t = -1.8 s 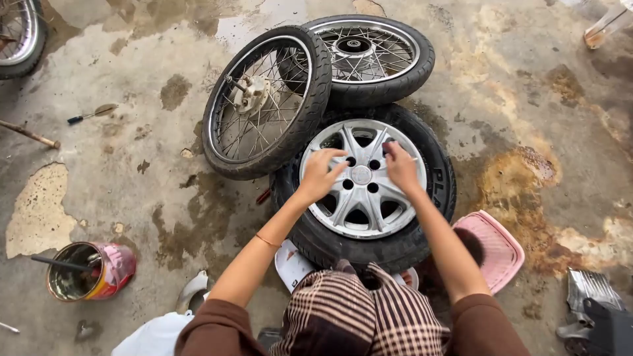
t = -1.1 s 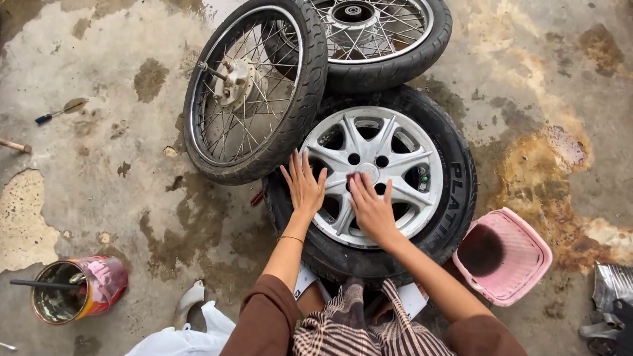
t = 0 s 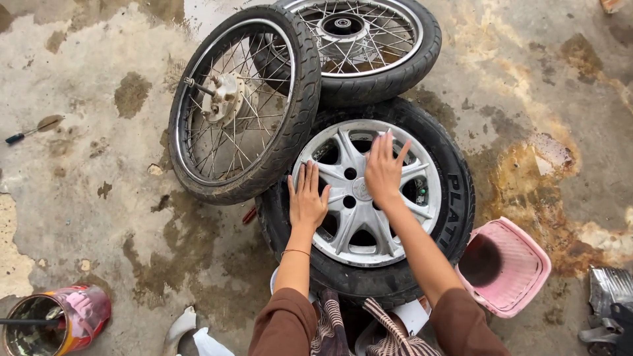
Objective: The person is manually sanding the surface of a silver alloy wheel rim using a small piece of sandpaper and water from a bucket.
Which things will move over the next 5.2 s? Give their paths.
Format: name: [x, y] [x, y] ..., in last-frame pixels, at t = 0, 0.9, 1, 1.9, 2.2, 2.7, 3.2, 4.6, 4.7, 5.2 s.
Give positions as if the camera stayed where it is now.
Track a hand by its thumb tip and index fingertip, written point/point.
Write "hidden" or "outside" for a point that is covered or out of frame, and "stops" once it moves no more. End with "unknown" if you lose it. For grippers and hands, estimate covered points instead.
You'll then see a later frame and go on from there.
small reddish piece of sandpaper: [382, 135] [393, 131] [385, 152] [365, 161] [343, 139] [350, 167] [343, 160] [378, 204] [442, 215] [479, 266]
right hand: [367, 151]/[376, 137] [379, 145]/[384, 136] [373, 163]/[380, 154] [358, 172]/[361, 162] [342, 149]/[346, 134] [358, 177]/[356, 162] [336, 173]/[342, 155] [394, 203]/[379, 198] [457, 221]/[444, 208] [485, 257]/[480, 258]

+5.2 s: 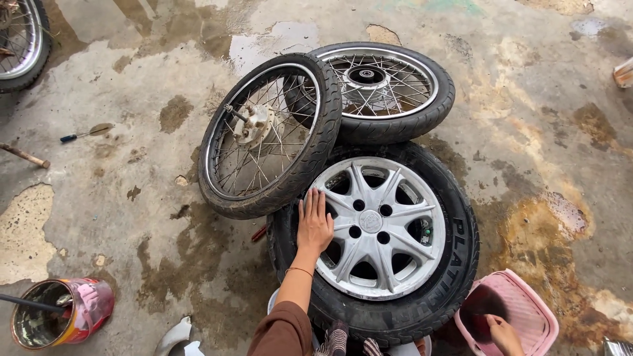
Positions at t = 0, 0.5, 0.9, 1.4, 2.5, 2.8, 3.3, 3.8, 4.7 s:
small reddish piece of sandpaper: [482, 322] [484, 295] [486, 263] [365, 220] [355, 225] [360, 217] [350, 229] [340, 241] [367, 198]
right hand: [487, 312]/[483, 314] [497, 306]/[502, 305] [490, 276]/[485, 258] [354, 242]/[360, 221] [343, 242]/[351, 226] [357, 229]/[360, 216] [354, 238]/[351, 226] [332, 258]/[334, 242] [362, 211]/[365, 196]

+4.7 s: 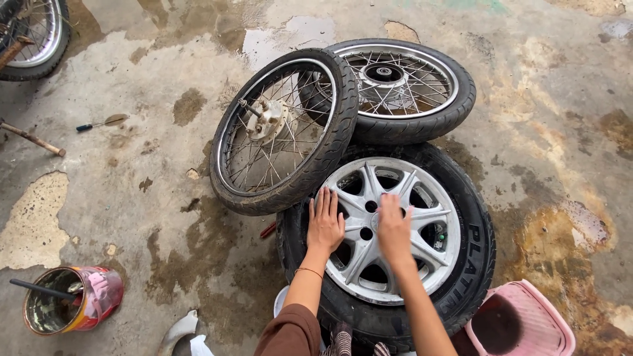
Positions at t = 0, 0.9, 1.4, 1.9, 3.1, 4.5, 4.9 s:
small reddish piece of sandpaper: [384, 198] [355, 235] [371, 223] [389, 211] [415, 192] [409, 210] [417, 203]
right hand: [379, 211]/[382, 196] [356, 244]/[353, 232] [359, 242]/[368, 222] [380, 226]/[387, 206] [405, 206]/[409, 193] [402, 231]/[402, 210] [419, 225]/[412, 200]

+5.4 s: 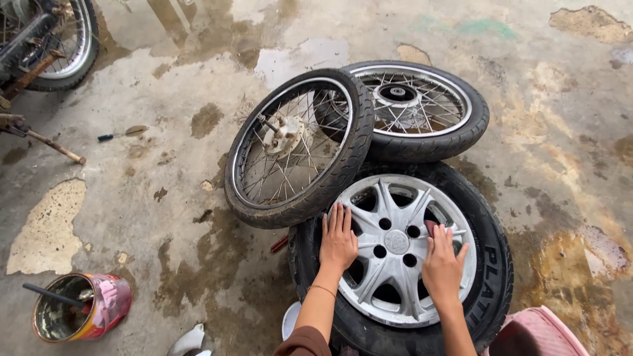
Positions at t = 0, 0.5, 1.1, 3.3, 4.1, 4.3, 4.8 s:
small reddish piece of sandpaper: [431, 227] [444, 223] [437, 231] hidden [416, 224] [414, 224] [412, 240]
right hand: [428, 243]/[436, 226] [434, 240]/[442, 221] [435, 254]/[435, 226] [567, 321]/[563, 311] [402, 242]/[414, 223] [400, 242]/[411, 225] [406, 250]/[412, 234]

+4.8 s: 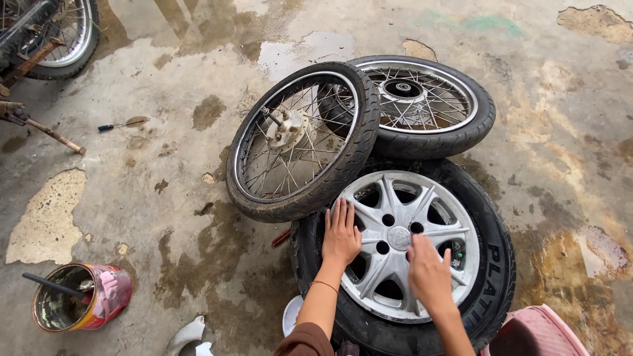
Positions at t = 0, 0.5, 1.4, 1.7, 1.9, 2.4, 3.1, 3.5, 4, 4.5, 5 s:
small reddish piece of sandpaper: [414, 238] [415, 240] [428, 233] [456, 224] [427, 232] [423, 229] [394, 235] [403, 208] [399, 195] [403, 194] [389, 227]
right hand: [408, 249]/[414, 232] [406, 255]/[412, 237] [428, 256]/[425, 229] [447, 236]/[450, 224] [422, 254]/[422, 229] [409, 246]/[418, 230] [393, 245]/[394, 231] [394, 225]/[399, 210] [392, 210]/[396, 195] [394, 211]/[397, 196] [390, 241]/[384, 224]

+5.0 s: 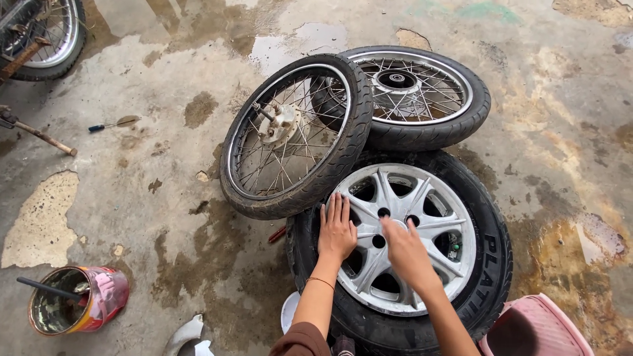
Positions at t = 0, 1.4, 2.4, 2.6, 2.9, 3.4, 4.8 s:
small reddish piece of sandpaper: [385, 220] [381, 238] [480, 313] [496, 325] [517, 341] [534, 343] [422, 181]
right hand: [387, 234]/[380, 217] [376, 261]/[378, 241] unknown

